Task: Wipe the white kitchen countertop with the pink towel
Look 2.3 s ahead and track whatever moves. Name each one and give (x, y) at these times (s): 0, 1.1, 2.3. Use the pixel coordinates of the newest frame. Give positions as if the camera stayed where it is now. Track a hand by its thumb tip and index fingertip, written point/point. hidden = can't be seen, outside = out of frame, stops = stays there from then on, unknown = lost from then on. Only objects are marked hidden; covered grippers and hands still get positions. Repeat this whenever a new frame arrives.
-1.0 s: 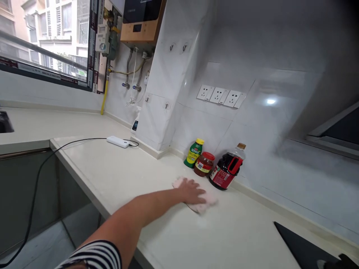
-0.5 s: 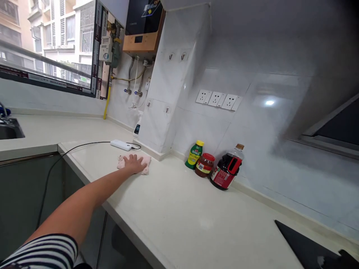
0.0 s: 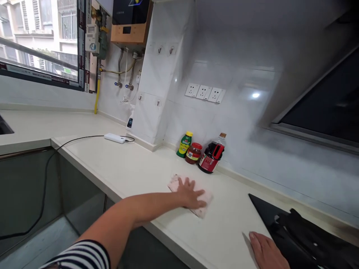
pink towel: (191, 195) (118, 157) outside
left hand: (209, 207)/(204, 192) (135, 156)/(128, 152) outside
right hand: (253, 241)/(248, 237) (248, 244)/(243, 234) (280, 244)/(270, 247)

